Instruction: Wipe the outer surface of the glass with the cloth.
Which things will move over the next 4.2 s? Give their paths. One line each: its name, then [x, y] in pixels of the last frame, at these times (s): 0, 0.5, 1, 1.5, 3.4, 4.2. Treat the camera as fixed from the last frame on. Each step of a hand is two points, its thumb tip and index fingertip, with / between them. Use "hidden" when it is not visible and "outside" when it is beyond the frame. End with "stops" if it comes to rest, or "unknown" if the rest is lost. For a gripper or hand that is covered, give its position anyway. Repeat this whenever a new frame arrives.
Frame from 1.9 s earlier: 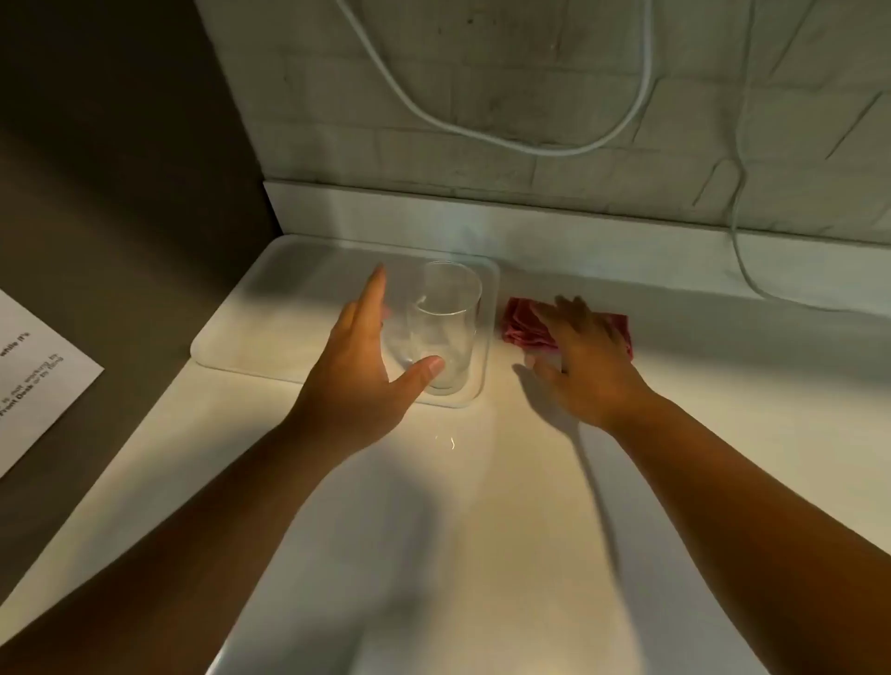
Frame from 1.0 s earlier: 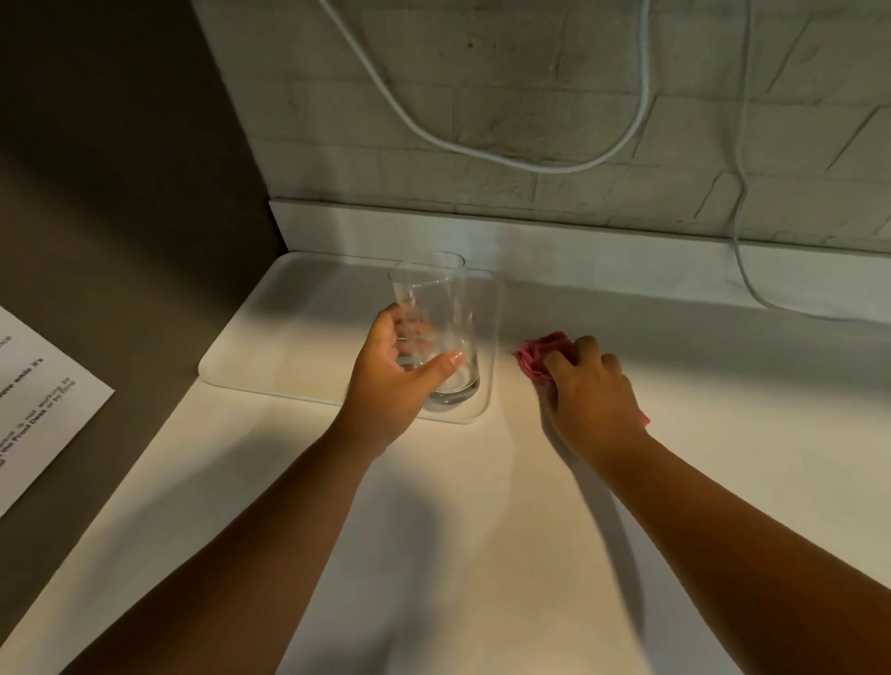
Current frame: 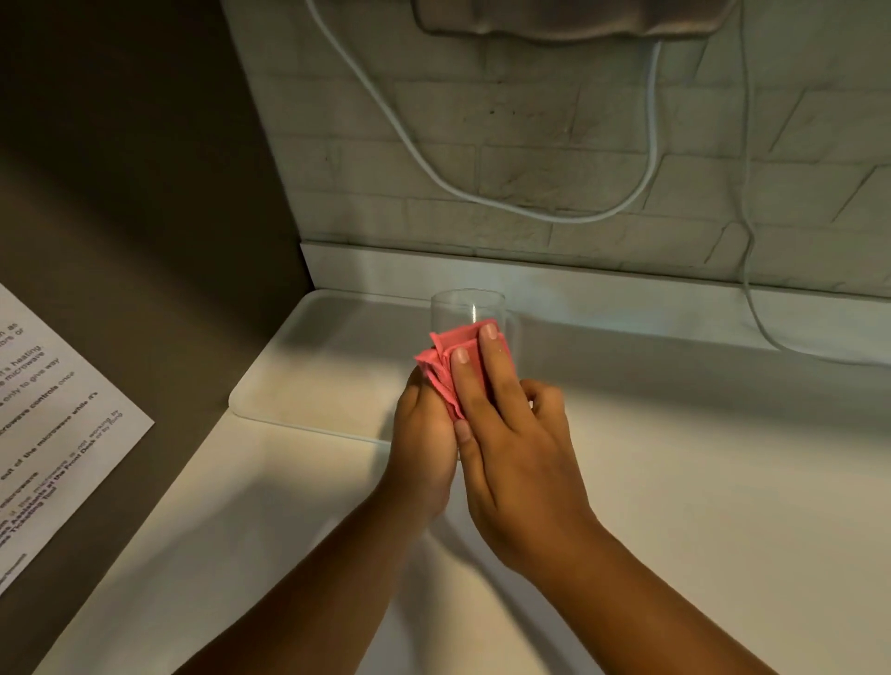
pink cloth: [459, 365] [464, 359] [483, 326] [502, 304] [476, 323] [620, 377]
left hand: [430, 370]/[465, 363] [438, 351]/[469, 355] [441, 337]/[469, 347] [460, 347]/[482, 348] [432, 349]/[494, 342] [431, 334]/[483, 334]
right hand: [464, 417]/[466, 351] [470, 413]/[469, 340] [488, 363]/[494, 294] [509, 330]/[516, 268] [505, 345]/[502, 263] [655, 345]/[623, 290]

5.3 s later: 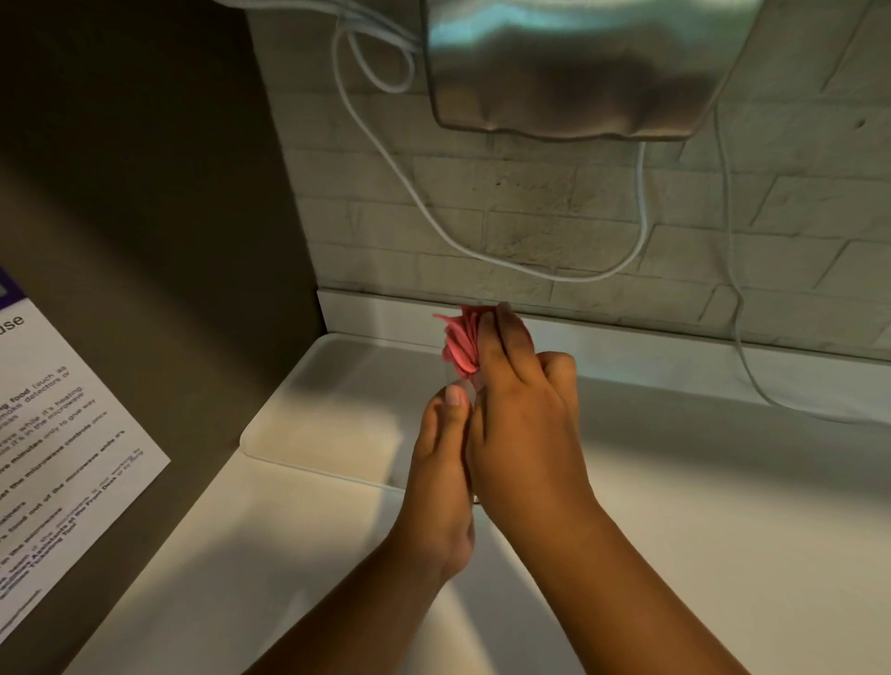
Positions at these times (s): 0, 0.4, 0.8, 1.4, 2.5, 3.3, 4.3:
clear drinking glass: [472, 397] [465, 405] [458, 395] [457, 393] [451, 382] [489, 422] [463, 394]
pink cloth: [465, 344] [446, 380] [448, 396] [446, 390] [446, 376] [479, 325] [567, 402]
left hand: [457, 395]/[487, 377] [453, 406]/[477, 387] [445, 375]/[484, 374] [433, 382]/[470, 380] [430, 365]/[461, 365] [471, 399]/[492, 388] [430, 370]/[479, 383]
right hand: [468, 381]/[486, 309] [462, 414]/[462, 342] [461, 442]/[448, 371] [463, 433]/[449, 360] [462, 414]/[450, 343] [498, 351]/[488, 297] [585, 372]/[569, 322]

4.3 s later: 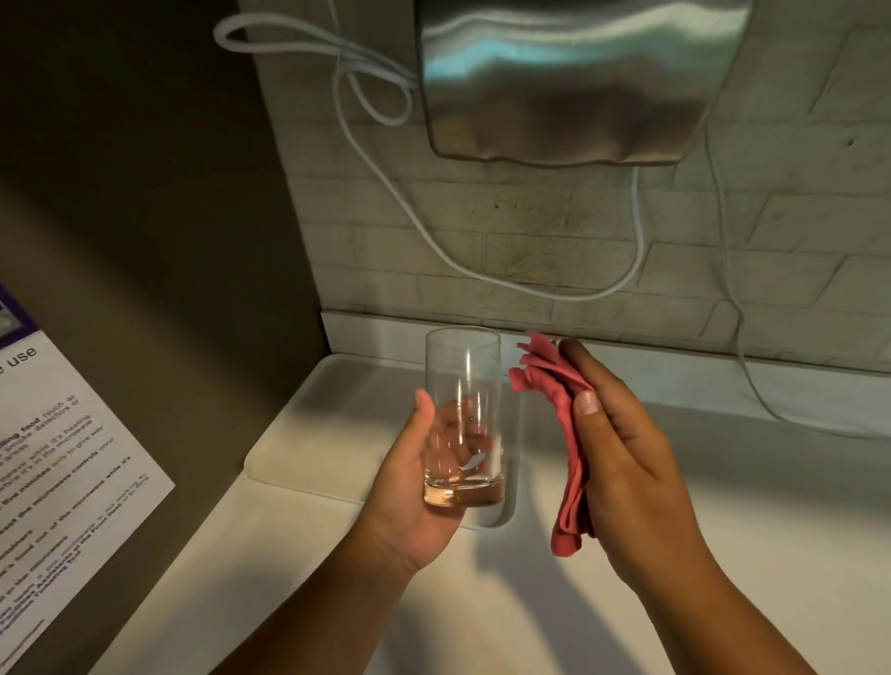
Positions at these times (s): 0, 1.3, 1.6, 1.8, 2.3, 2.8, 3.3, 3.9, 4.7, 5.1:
pink cloth: [565, 425] [444, 371] [475, 337] [468, 360] [478, 351] [455, 367] [443, 376] [540, 370] [442, 426] [455, 369]
left hand: [430, 392]/[480, 404] [453, 398]/[489, 389] [447, 393]/[491, 400] [468, 380]/[503, 400] [453, 392]/[492, 409] [464, 392]/[499, 403] [458, 394]/[493, 396] [452, 392]/[487, 406] [435, 406]/[490, 415] [447, 385]/[495, 392]
right hand: [582, 394]/[565, 345] [453, 421]/[444, 350] [487, 369]/[485, 303] [474, 389]/[467, 317] [492, 384]/[488, 318] [473, 408]/[463, 338] [461, 407]/[450, 338] [557, 338]/[538, 294] [463, 480]/[437, 399] [472, 400]/[467, 330]

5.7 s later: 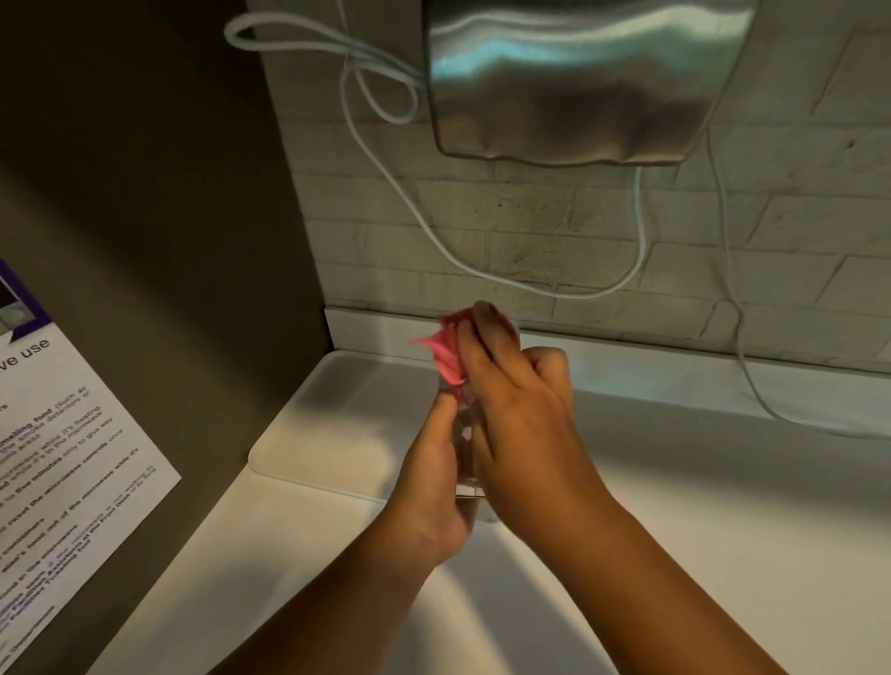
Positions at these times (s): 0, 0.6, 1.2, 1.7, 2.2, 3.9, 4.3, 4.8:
clear drinking glass: [469, 411] [465, 407] [462, 406] [469, 419] [463, 425] [463, 426] [447, 415] [486, 429]
pink cloth: [451, 352] [441, 367] [436, 391] [471, 365] [439, 386] [424, 411] [437, 389] [475, 347]
left hand: [456, 386]/[507, 390] [458, 378]/[499, 385] [461, 393]/[494, 397] [442, 384]/[494, 396] [451, 397]/[493, 405] [438, 423]/[477, 421] [423, 390]/[476, 399] [456, 390]/[505, 398]
right hand: [473, 392]/[460, 319] [454, 399]/[452, 323] [454, 430]/[442, 352] [486, 397]/[478, 328] [458, 418]/[444, 352] [450, 448]/[428, 372] [457, 423]/[441, 352] [494, 364]/[490, 302]

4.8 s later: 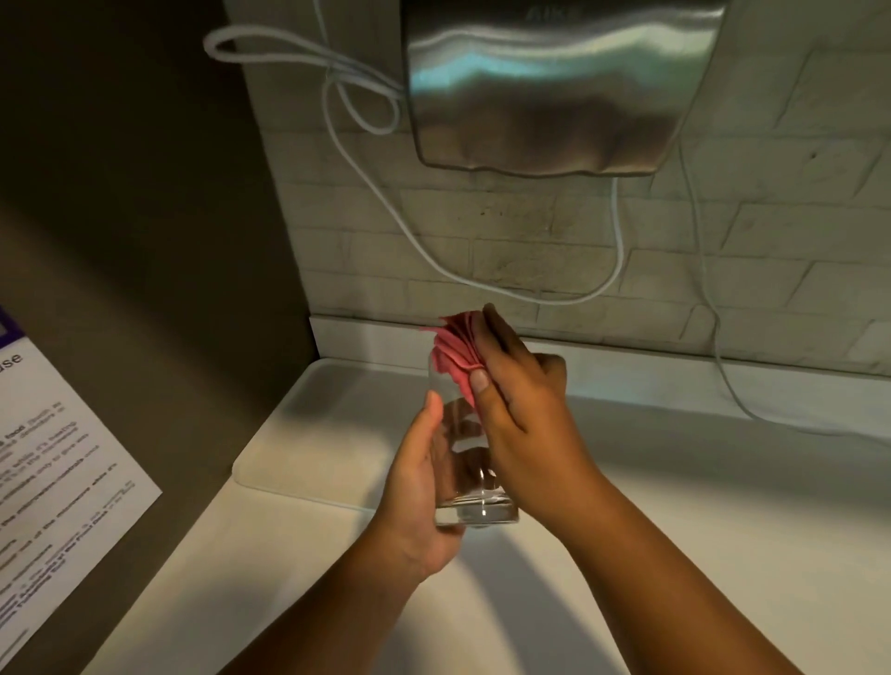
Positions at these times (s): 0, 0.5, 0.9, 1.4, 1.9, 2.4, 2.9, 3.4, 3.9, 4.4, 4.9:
clear drinking glass: [471, 436] [455, 439] [446, 415] [470, 433] [423, 416] [450, 420] [442, 431] [459, 439] [449, 447] [480, 449] [434, 423]
pink cloth: [458, 355] [428, 388] [475, 380] [465, 350] [582, 396] [405, 447] [451, 386] [456, 355] [418, 396] [529, 396] [534, 415]
left hand: [440, 397]/[489, 404] [440, 399]/[487, 404] [415, 380]/[464, 393] [443, 397]/[483, 407] [390, 373]/[452, 382] [415, 443]/[443, 439] [406, 392]/[465, 391] [430, 394]/[479, 400] [441, 403]/[486, 405] [455, 404]/[490, 411] [418, 379]/[462, 375]
right hand: [477, 371]/[472, 310] [445, 406]/[432, 342] [479, 374]/[468, 327] [485, 360]/[479, 311] [598, 345]/[577, 322] [417, 477]/[392, 406] [464, 400]/[462, 337] [471, 364]/[463, 313] [442, 399]/[421, 339] [539, 348]/[508, 327] [551, 368]/[515, 342]

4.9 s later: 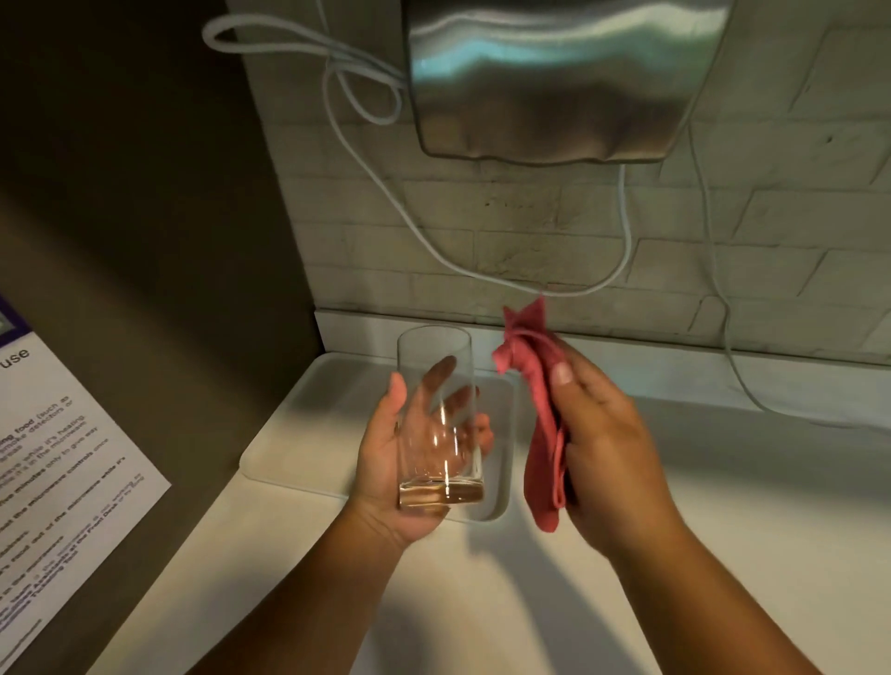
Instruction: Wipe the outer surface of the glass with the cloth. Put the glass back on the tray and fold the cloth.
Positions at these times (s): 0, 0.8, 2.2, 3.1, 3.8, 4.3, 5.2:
clear drinking glass: [439, 416] [456, 428] [453, 414] [463, 441] [493, 467] stops
pink cloth: [539, 408] [479, 365] [501, 400] [595, 433] [632, 465] [669, 479] [620, 454]
left hand: [421, 372]/[467, 368] [428, 383]/[486, 384] [435, 358]/[471, 361] [477, 413]/[451, 370] [478, 454]/[408, 374] [638, 446]/[644, 430] [558, 437]/[571, 417]
right hand: [556, 360]/[519, 334] [485, 371]/[477, 319] [495, 367]/[466, 351] [613, 391]/[572, 378] [648, 412]/[605, 390] [663, 450]/[641, 375] [685, 451]/[671, 446]

